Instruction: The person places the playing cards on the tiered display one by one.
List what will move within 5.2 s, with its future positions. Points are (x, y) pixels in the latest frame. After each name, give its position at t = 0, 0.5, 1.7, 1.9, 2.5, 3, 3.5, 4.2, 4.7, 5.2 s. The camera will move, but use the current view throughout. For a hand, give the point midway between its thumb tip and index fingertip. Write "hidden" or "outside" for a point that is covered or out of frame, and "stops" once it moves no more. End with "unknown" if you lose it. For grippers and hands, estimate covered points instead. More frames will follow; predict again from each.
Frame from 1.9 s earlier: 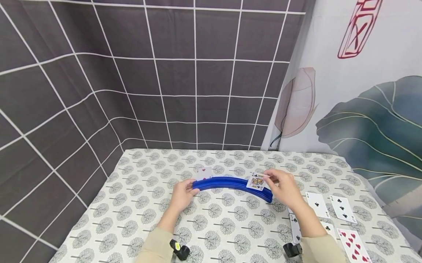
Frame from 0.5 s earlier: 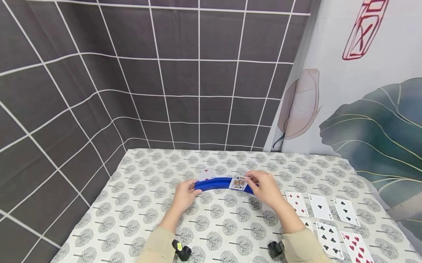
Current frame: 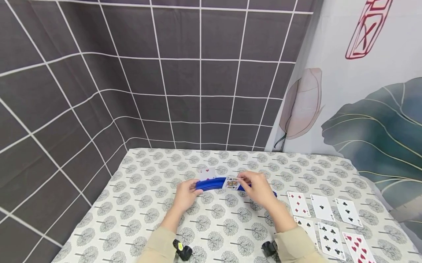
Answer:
black-suit face playing card: (232, 183) (226, 183) (213, 181) (211, 182) stops
right hand: (240, 181) (233, 180) (220, 178) (218, 179) (222, 180) (230, 182) (238, 182) (249, 184) (256, 184) (264, 185)

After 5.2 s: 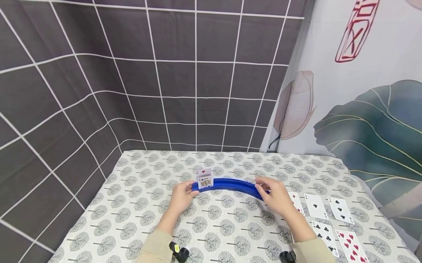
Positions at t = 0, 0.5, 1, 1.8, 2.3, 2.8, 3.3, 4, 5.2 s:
right hand: (259, 185) (265, 185) (272, 185) (289, 183) (299, 185) (303, 187) (309, 188) (317, 192) (339, 202)

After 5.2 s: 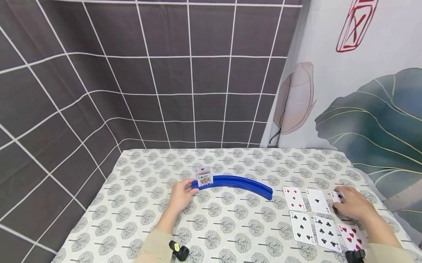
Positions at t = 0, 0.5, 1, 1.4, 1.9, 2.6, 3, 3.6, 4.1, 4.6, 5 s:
three of clubs playing card: (338, 199) (340, 203) (341, 202) (342, 200) (340, 194) (334, 188) (330, 186) (324, 183) (318, 182) (312, 181) (306, 180)
right hand: (341, 196) (348, 201) unknown

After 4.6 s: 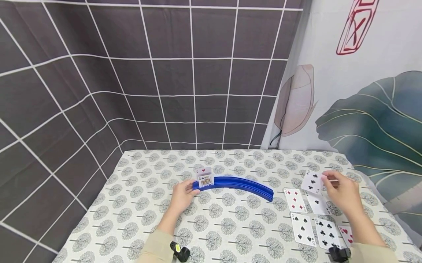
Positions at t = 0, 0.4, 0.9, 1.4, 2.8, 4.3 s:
three of clubs playing card: (313, 182) (307, 180) (301, 179) (296, 178) (281, 174) (271, 171)
right hand: (328, 177) (322, 176) (314, 175) (310, 173) (293, 169) (282, 166)

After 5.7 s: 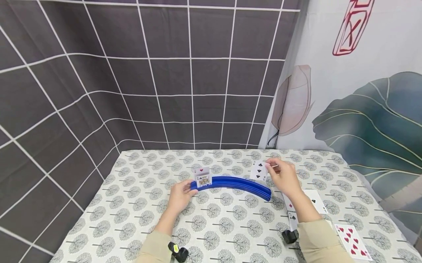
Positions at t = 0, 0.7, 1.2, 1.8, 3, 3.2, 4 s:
three of clubs playing card: (259, 170) (254, 171) (251, 171) (247, 170) (236, 171) (234, 171) (230, 170)
right hand: (270, 165) (265, 165) (261, 166) (256, 165) (246, 166) (244, 165) (239, 167)

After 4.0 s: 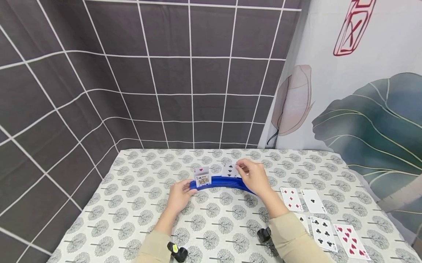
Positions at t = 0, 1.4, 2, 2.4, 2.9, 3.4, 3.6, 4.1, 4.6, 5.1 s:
right hand: (239, 167) (249, 175) (256, 176) (262, 177) (269, 178) (273, 181) (275, 181) (280, 183) (285, 184) (289, 186)

